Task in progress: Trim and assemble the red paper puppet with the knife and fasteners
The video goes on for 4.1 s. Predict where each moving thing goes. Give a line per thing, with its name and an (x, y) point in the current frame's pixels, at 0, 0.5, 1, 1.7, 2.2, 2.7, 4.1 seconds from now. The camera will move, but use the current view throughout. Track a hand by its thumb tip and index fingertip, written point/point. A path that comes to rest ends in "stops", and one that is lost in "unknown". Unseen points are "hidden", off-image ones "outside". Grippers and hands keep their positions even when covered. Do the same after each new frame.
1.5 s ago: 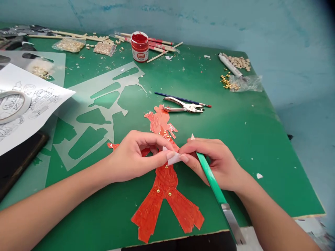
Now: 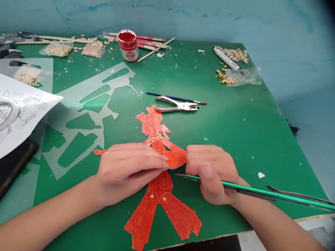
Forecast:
green utility knife: (254, 191) (252, 181) (249, 186) (222, 150) (221, 151) (220, 150) (212, 149)
left hand: (164, 167)/(173, 171) (165, 170)/(173, 172) (166, 170)/(169, 172) (163, 164)/(168, 168) (162, 165)/(169, 172) (164, 166)/(168, 171) (163, 166)/(163, 170)
right hand: (202, 165)/(203, 187) (200, 154)/(205, 178) (197, 158)/(206, 179) (179, 138)/(184, 170) (177, 141)/(193, 173) (177, 140)/(192, 172) (171, 140)/(193, 170)

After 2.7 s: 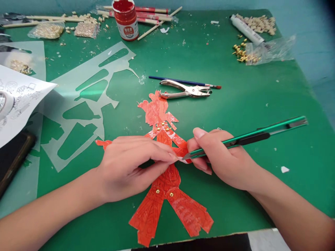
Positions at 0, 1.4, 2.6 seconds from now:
green utility knife: (244, 139) (235, 138) (247, 157)
left hand: (171, 159)/(177, 164) (170, 159)/(170, 164) (156, 168)/(170, 170)
right hand: (187, 128)/(204, 165) (180, 128)/(206, 164) (180, 151)/(206, 175)

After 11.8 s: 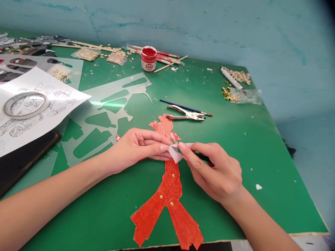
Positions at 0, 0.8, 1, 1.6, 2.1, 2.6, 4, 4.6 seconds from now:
green utility knife: (202, 156) (213, 150) (192, 158) (191, 156) (211, 147) (196, 156) (235, 158) (179, 162)
right hand: (194, 152)/(179, 146) (203, 145)/(198, 134) (192, 156)/(187, 153) (190, 154)/(185, 153) (199, 144)/(199, 140) (193, 152)/(191, 150) (200, 159)/(208, 151) (177, 160)/(178, 179)

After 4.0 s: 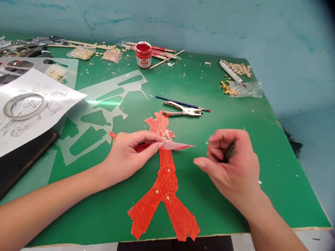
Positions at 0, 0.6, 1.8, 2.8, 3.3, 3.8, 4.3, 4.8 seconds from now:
green utility knife: (229, 152) (173, 158) (171, 156) stops
left hand: (163, 144)/(165, 144) (160, 145)/(169, 146) (160, 149)/(168, 155) (160, 149)/(166, 154) (160, 148)/(169, 148) (161, 148)/(167, 149) (159, 149)/(166, 153) (160, 149)/(167, 152)
right hand: (193, 154)/(203, 146) (171, 156)/(173, 174) (169, 158)/(171, 175) stops

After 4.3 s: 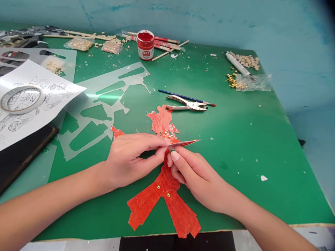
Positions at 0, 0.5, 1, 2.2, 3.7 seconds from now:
red paper puppet: (165, 164) (166, 164) (166, 164) (170, 162) (171, 158)
green utility knife: (173, 152) (173, 151) (173, 152) (263, 187) (219, 157)
left hand: (163, 144)/(171, 148) (163, 144)/(171, 147) (162, 145)/(171, 149) (161, 171)/(175, 164) (155, 172)/(171, 165)
right hand: (172, 152)/(175, 172) (172, 151)/(174, 171) (172, 151)/(174, 170) (231, 171)/(234, 167) (182, 144)/(197, 163)

